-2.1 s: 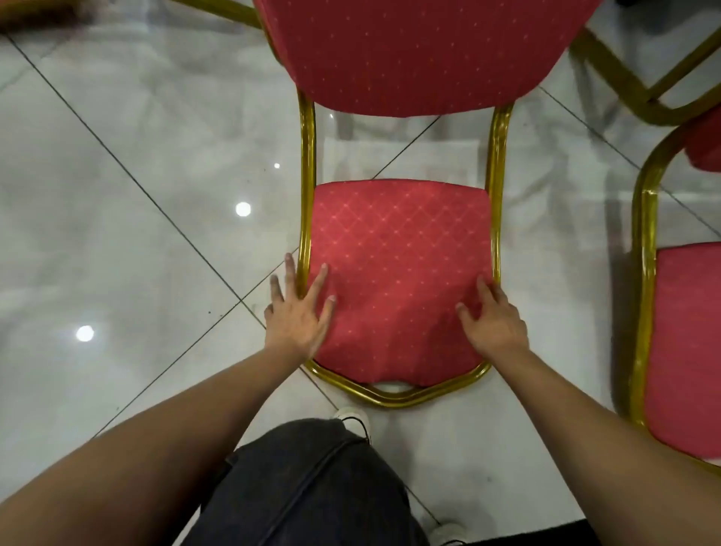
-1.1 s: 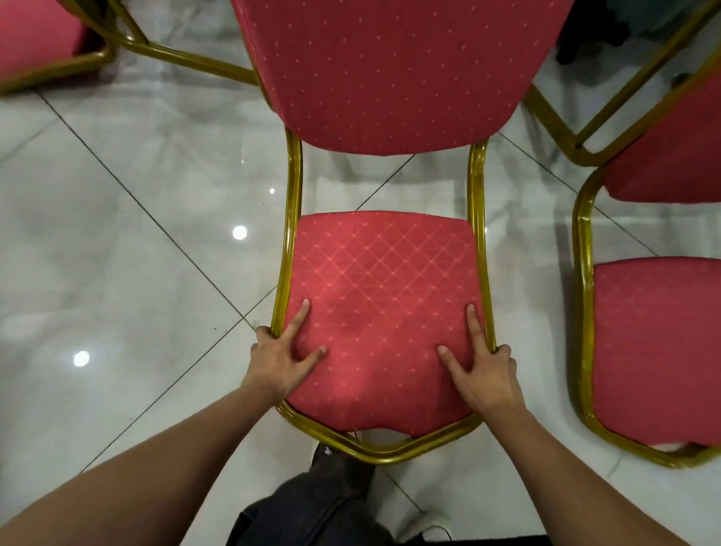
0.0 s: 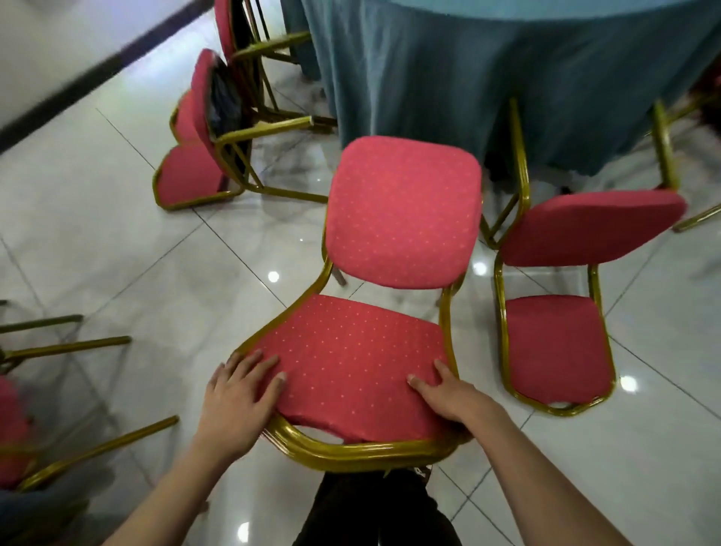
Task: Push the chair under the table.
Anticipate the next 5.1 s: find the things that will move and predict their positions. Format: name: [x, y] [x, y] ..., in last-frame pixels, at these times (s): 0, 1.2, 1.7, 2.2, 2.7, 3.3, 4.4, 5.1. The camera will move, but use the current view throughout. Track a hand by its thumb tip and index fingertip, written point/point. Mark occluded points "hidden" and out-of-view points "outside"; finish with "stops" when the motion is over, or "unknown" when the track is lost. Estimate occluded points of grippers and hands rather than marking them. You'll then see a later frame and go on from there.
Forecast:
red banquet chair with gold frame: [383, 293] [402, 187] [401, 179] [409, 161] [399, 135] [396, 115] [396, 111] [398, 117]
left hand: [282, 370]/[281, 352] [348, 148]/[347, 143] [354, 132]/[355, 128] [349, 87]/[350, 93] [327, 32]/[333, 42] outside outside outside
right hand: [411, 366]/[440, 353] [464, 168]/[476, 162] [470, 137]/[477, 138] [465, 95]/[474, 102] [428, 44]/[443, 68] [409, 20]/[430, 34] outside/[433, 4] outside

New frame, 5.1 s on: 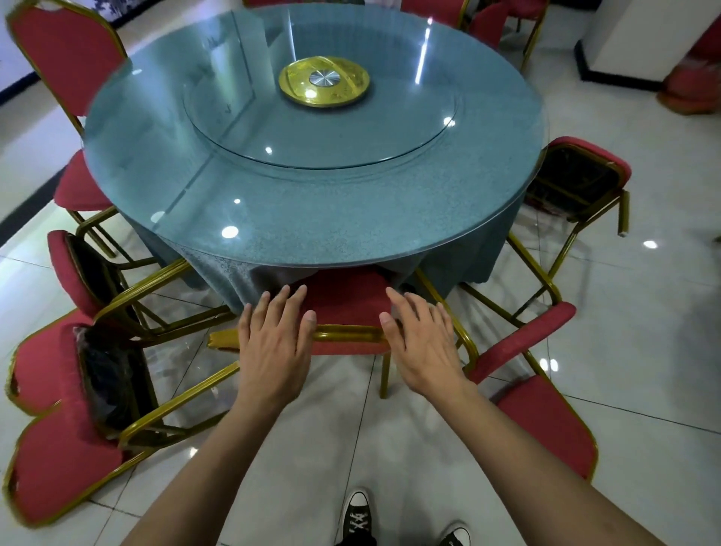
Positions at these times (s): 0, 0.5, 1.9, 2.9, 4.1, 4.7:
red banquet chair with gold frame: [520, 371] [520, 371] [520, 371] [520, 371] [520, 371] [525, 391]
left hand: [306, 313]/[300, 286] [484, 375]/[456, 325] outside outside [554, 462]/[533, 453] [552, 471]/[527, 457]
right hand: [388, 311]/[394, 286] [584, 359]/[572, 318] outside outside [585, 434]/[575, 414] [584, 441]/[577, 415]

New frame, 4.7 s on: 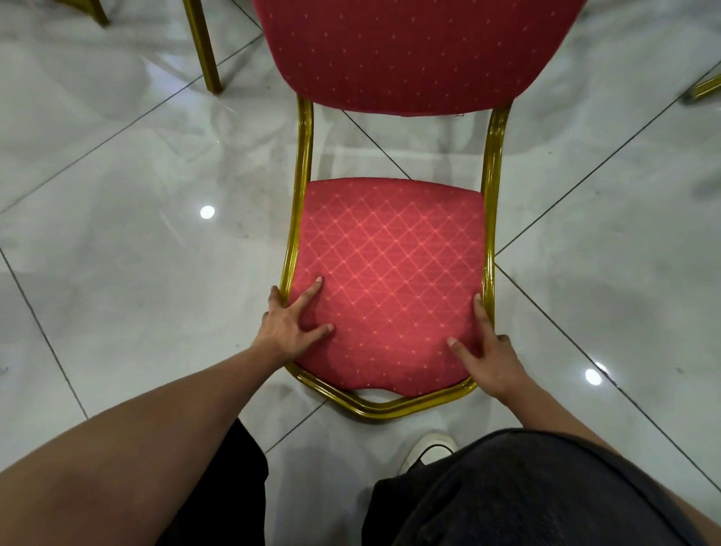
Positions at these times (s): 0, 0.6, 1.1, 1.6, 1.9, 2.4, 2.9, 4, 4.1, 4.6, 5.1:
red banquet chair with gold frame: [400, 163] [422, 121] hidden hidden hidden hidden hidden hidden hidden hidden hidden
left hand: [333, 328]/[317, 281] [290, 389]/[269, 310] unknown
right hand: [446, 337]/[481, 293] [558, 386]/[582, 323] unknown

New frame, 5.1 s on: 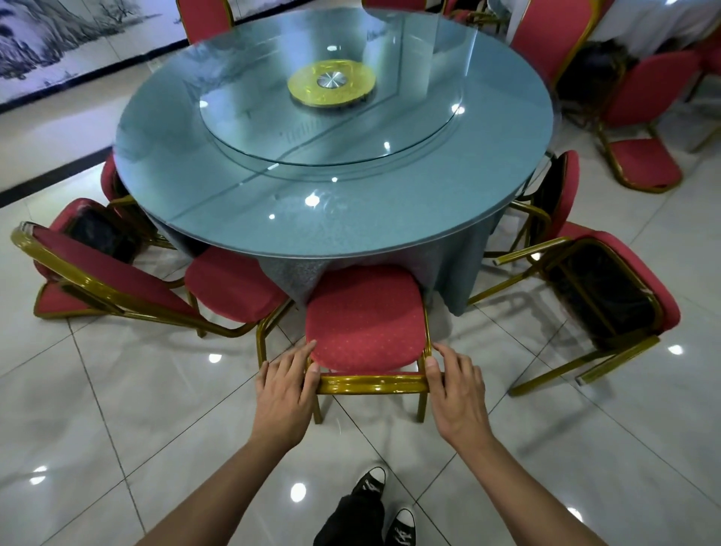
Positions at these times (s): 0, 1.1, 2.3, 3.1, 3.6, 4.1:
left hand: [309, 363]/[314, 344] [588, 306]/[571, 273] outside outside outside outside
right hand: [433, 357]/[433, 345] [683, 333]/[687, 307] outside outside outside outside

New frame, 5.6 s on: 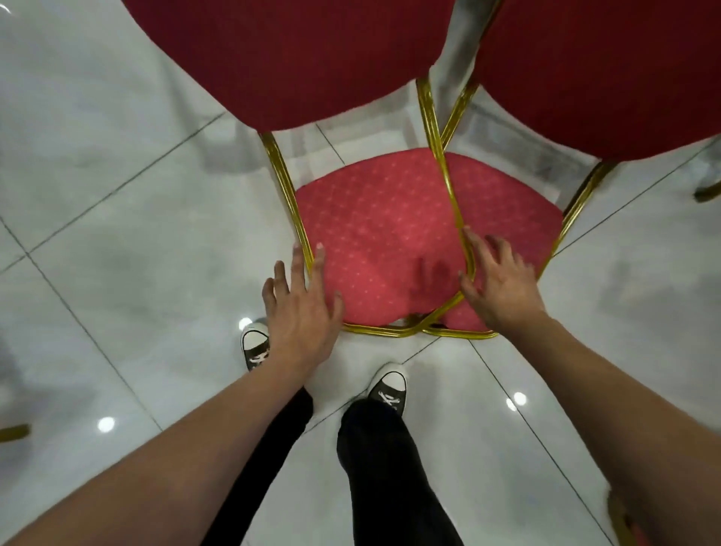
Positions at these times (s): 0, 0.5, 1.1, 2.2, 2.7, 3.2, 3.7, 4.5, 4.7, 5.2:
red banquet chair with gold frame: [349, 146] [349, 146] [360, 170] [133, 69] outside hidden hidden hidden hidden hidden
left hand: [338, 290]/[318, 248] [347, 294]/[329, 266] [340, 293]/[318, 267] outside unknown
right hand: [459, 268]/[470, 225] [439, 262]/[454, 229] [434, 258]/[456, 229] [233, 395]/[379, 296] unknown

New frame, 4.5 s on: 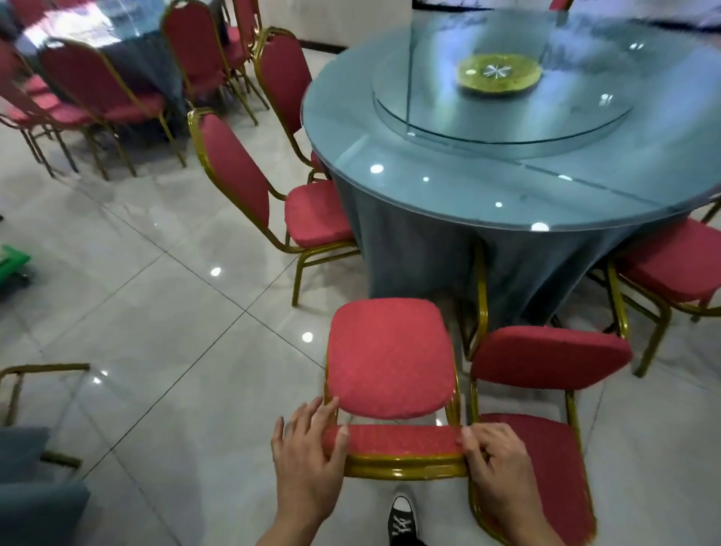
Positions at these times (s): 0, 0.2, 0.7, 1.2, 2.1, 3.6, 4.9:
red banquet chair with gold frame: [391, 388] [387, 377] [352, 334] [327, 288] [339, 238] [338, 218] [338, 248]
left hand: [341, 422]/[339, 400] [326, 406]/[331, 389] [282, 341]/[294, 329] [275, 281]/[291, 277] [289, 219]/[301, 221] [318, 205]/[329, 193] [409, 268]/[422, 243]
right hand: [466, 429]/[460, 446] [452, 430]/[447, 443] [386, 398]/[383, 410] [356, 331]/[355, 338] [352, 256]/[356, 267] [354, 246]/[380, 235] [487, 327]/[526, 293]

